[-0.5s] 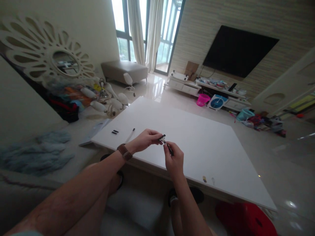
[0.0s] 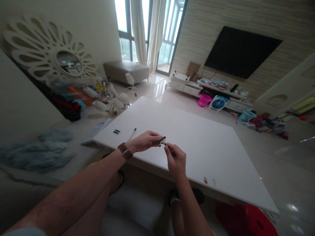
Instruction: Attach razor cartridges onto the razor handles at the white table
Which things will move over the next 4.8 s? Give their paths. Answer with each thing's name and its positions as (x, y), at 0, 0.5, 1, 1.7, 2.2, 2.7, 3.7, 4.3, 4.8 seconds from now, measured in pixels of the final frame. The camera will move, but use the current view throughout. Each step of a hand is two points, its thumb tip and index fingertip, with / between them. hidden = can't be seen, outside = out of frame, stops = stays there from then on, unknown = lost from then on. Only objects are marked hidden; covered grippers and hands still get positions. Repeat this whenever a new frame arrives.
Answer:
black razor with green cartridge: (168, 147) (168, 147) (169, 146) (168, 146) (175, 146) (180, 143) (186, 149) stops
left hand: (163, 138)/(162, 141) (164, 138)/(163, 141) (163, 138)/(163, 141) (164, 138)/(163, 141) (167, 141)/(170, 141) (162, 133)/(177, 135) (155, 126)/(175, 128) (157, 128)/(175, 130) (159, 131)/(177, 132)
right hand: (166, 148)/(163, 146) (167, 147)/(163, 142) (167, 147)/(163, 142) (166, 147)/(162, 143) (176, 141)/(171, 144) (179, 141)/(177, 154) (180, 142)/(180, 157) stops

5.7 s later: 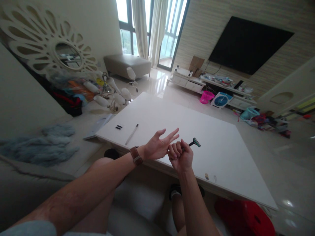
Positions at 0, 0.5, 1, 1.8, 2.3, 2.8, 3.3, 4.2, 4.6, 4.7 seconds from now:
black razor with green cartridge: (190, 145) (186, 146) (182, 146) (190, 146) (196, 147) (193, 146) (185, 146) (185, 144) (163, 131) (160, 132)
left hand: (166, 130)/(181, 130) (163, 126)/(177, 125) (161, 123)/(176, 123) (167, 131)/(182, 132) (171, 138)/(184, 138) (169, 136)/(182, 139) (163, 126)/(177, 128) (180, 149)/(182, 152) (163, 137)/(161, 137) (159, 138)/(157, 136)
right hand: (181, 139)/(183, 153) (176, 140)/(179, 154) (173, 142)/(176, 155) (180, 141)/(182, 154) (187, 140)/(187, 154) (183, 140)/(185, 154) (174, 140)/(177, 154) (176, 140)/(174, 144) (166, 134)/(171, 131) (165, 132)/(171, 127)

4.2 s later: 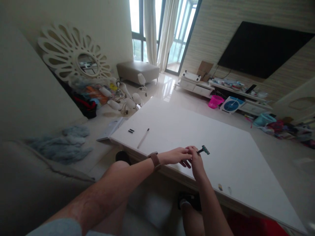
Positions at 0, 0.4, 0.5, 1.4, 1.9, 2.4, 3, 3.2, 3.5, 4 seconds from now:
black razor with green cartridge: (199, 151) (176, 137) (173, 138) (178, 148) (183, 150) (190, 148) (187, 149) (187, 149) (186, 149) (185, 152)
left hand: (194, 157)/(196, 159) (177, 143)/(174, 143) (173, 144)/(171, 142) (183, 142)/(183, 148) (188, 144)/(188, 150) (191, 148)/(189, 155) (189, 149)/(188, 157) stops
right hand: (189, 147)/(187, 150) (180, 140)/(184, 137) (178, 139)/(184, 134) (188, 145)/(188, 140) (194, 147)/(193, 141) (197, 147)/(190, 144) (187, 149)/(186, 143) (186, 148)/(184, 142) (186, 148)/(185, 141) (187, 148)/(181, 143)

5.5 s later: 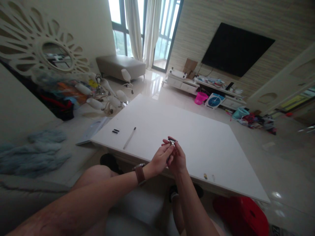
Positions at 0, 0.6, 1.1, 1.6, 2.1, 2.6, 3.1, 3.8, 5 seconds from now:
black razor with green cartridge: (171, 146) (173, 152) (172, 154) (172, 155) (172, 155) (171, 155) (172, 154) (173, 155) (176, 157)
left hand: (175, 145)/(174, 154) (168, 143)/(169, 144) (170, 143)/(171, 147) (168, 144)/(169, 150) (167, 140)/(168, 144) (169, 143)/(171, 147) (167, 142)/(168, 146) (167, 144)/(169, 147) (164, 152)/(169, 154)
right hand: (175, 141)/(170, 138) (179, 139)/(178, 140) (171, 144)/(177, 139) (169, 144)/(176, 139) (171, 143)/(176, 139) (170, 143)/(175, 139) (169, 143)/(175, 138) (169, 144)/(174, 140) (173, 144)/(179, 141)

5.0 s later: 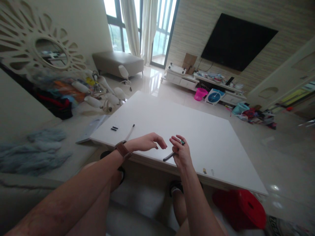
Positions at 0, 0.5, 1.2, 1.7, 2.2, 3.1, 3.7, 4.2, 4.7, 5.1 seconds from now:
left hand: (162, 147)/(167, 149) (167, 141)/(168, 142) (166, 141)/(168, 145) (165, 139)/(165, 143) (167, 138)/(168, 141) (165, 138)/(165, 142) (163, 140)/(170, 133) (162, 136)/(168, 130) (167, 138)/(165, 135) (168, 138)/(165, 133)
right hand: (171, 139)/(178, 136) (168, 140)/(175, 135) (167, 141)/(174, 136) (168, 139)/(175, 137) (171, 139)/(177, 137) (169, 139)/(175, 138) (171, 139)/(178, 138) (171, 139)/(177, 138) (176, 136)/(176, 134) (171, 138)/(167, 140)

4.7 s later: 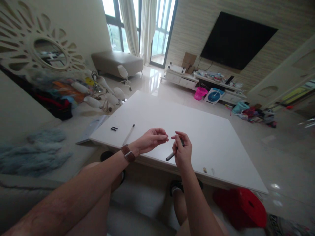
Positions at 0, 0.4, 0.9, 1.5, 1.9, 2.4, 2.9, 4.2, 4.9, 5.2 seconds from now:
right hand: (176, 135)/(176, 133) (171, 138)/(167, 140) (169, 140)/(166, 141) (176, 137)/(173, 138) (174, 137)/(173, 138) (175, 137)/(174, 139) (174, 139)/(176, 143) (172, 138)/(170, 139) (175, 137)/(173, 138) (172, 138)/(177, 140)

